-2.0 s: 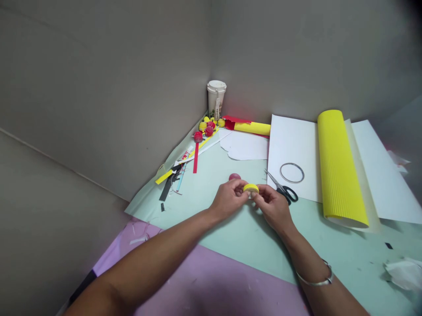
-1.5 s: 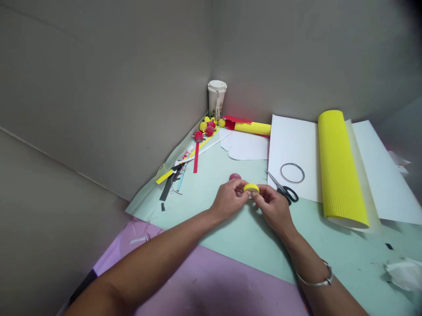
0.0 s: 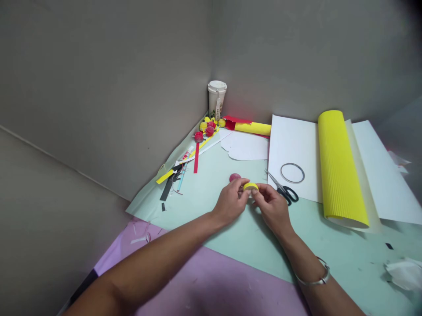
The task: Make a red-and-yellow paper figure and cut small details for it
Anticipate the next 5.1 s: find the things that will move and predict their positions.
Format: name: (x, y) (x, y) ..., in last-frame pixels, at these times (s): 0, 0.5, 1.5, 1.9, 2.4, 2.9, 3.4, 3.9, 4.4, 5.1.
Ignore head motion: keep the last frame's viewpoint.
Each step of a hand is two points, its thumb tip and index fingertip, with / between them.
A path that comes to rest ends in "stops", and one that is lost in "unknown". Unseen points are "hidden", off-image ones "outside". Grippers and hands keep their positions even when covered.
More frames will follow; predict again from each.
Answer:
yellow paper dome: (251, 187) (250, 188) (249, 188) (250, 189) (250, 188) (250, 191) (249, 190) (249, 190) (256, 203) (256, 208)
left hand: (250, 191)/(252, 184) (247, 192)/(254, 188) (246, 192)/(250, 186) (246, 192)/(251, 187) (246, 192)/(249, 184) (246, 193)/(252, 189) (245, 193)/(250, 189) (244, 194)/(249, 188) (252, 208)/(258, 201) (253, 211)/(252, 209)
right hand: (254, 190)/(252, 188) (253, 192)/(251, 188) (252, 192)/(253, 186) (253, 193)/(251, 189) (252, 191)/(252, 187) (252, 194)/(250, 190) (252, 193)/(251, 190) (259, 190)/(260, 184) (198, 133)/(201, 135) (195, 139)/(198, 137)

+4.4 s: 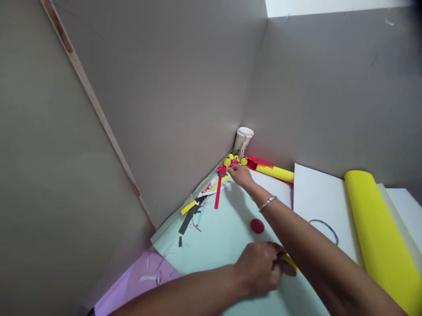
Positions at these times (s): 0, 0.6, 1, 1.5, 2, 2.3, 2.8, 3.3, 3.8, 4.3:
left hand: (283, 267)/(290, 260) (284, 272)/(282, 268) (283, 273)/(284, 265) stops

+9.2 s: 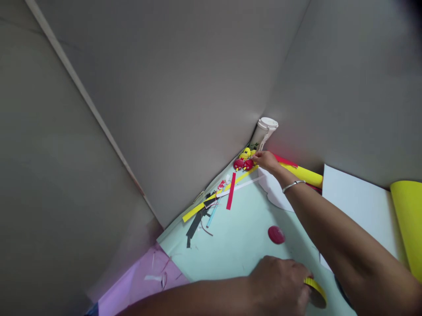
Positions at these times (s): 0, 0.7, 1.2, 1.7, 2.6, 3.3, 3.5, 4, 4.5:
right hand: (250, 159)/(252, 157) (262, 156)/(264, 154) (255, 157)/(258, 155) (254, 156)/(257, 154) (254, 155)/(256, 152) (255, 154)/(257, 152) (251, 156)/(252, 156) (247, 158)/(249, 157) (253, 167)/(254, 164)

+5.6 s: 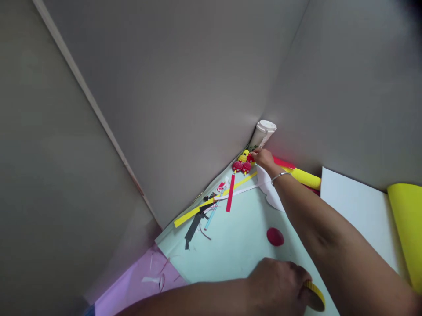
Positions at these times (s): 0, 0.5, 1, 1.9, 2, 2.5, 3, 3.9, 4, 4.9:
yellow paper dome: (315, 295) (316, 296) (316, 296) (313, 289) (310, 284) (298, 252) (305, 250) (308, 257) (309, 256) (301, 251)
left hand: (311, 298)/(308, 294) (317, 302)/(311, 288) (318, 303)/(311, 289) (307, 294)/(309, 284) (305, 289)/(309, 280) (296, 254)/(297, 249) (298, 249)/(303, 239) (302, 256)/(307, 244) (302, 256)/(306, 243) (293, 251)/(300, 243)

